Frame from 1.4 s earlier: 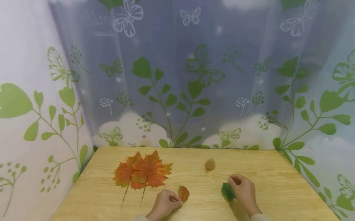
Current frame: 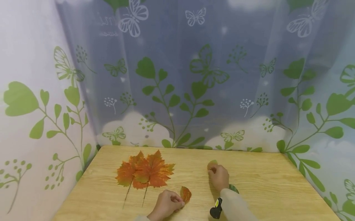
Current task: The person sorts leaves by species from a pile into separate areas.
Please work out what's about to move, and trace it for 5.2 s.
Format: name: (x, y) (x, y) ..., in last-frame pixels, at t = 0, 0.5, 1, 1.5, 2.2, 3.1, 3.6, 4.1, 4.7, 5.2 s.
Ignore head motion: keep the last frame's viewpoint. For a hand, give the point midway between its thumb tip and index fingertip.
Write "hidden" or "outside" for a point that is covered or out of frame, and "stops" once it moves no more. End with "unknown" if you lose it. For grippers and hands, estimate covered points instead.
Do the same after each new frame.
small orange leaf with pale underside: (212, 165) (212, 165) (212, 162) (211, 165) (199, 181) (195, 192) (192, 192) (192, 192) (191, 194) (190, 194)
right hand: (208, 167) (210, 166) (212, 160) (215, 165) (205, 180) (196, 197) (192, 197) (193, 192) (193, 196) (193, 196)

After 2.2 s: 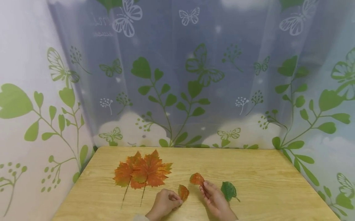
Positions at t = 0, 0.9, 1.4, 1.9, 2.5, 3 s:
small orange leaf with pale underside: (196, 179) (192, 191) (190, 190) (190, 190) (188, 192) (188, 192)
right hand: (202, 178) (194, 195) (190, 195) (191, 190) (191, 194) (191, 194)

